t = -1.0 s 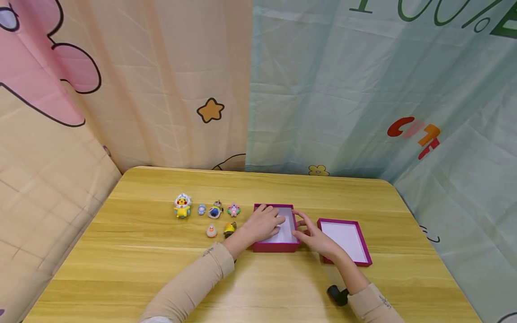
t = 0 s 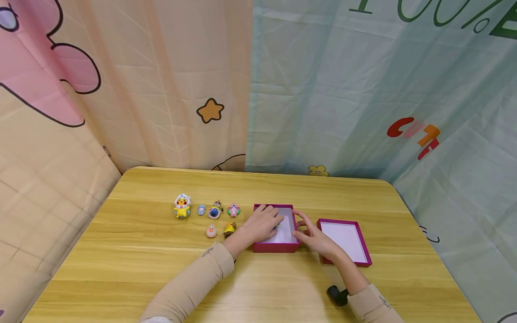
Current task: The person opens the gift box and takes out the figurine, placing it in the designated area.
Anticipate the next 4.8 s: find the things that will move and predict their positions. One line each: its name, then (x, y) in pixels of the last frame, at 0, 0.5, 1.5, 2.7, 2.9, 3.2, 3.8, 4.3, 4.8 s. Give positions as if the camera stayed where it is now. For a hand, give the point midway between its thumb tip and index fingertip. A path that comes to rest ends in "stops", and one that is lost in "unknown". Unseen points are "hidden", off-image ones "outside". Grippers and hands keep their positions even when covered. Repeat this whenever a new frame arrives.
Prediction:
gray-blue cat figurine: (277, 230) (279, 230) (275, 222) (207, 219) (200, 226) (197, 236) stops
left hand: (280, 226) (281, 226) (277, 218) (207, 214) (200, 218) (199, 226) (201, 226) (202, 223) (199, 227)

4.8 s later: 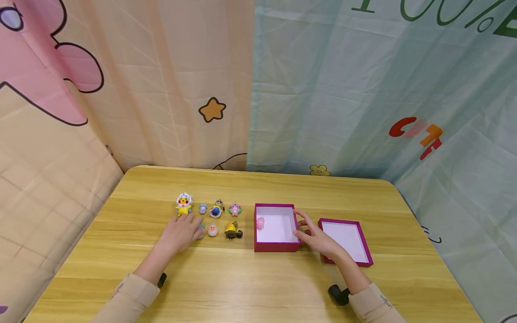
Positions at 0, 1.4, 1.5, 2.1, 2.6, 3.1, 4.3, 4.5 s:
left hand: (200, 226) (259, 214) (262, 216) (271, 223) stops

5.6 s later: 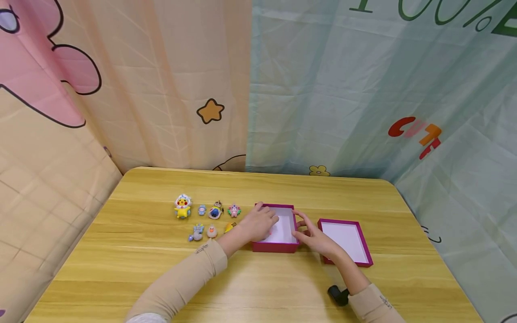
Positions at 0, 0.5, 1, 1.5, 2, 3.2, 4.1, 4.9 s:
small pink figurine: hidden (270, 229) (270, 228) (271, 227) hidden (204, 214) (181, 232) (179, 232)
left hand: (274, 227) (272, 224) (273, 225) (274, 223) (269, 216) (203, 214) (179, 225) (177, 230)

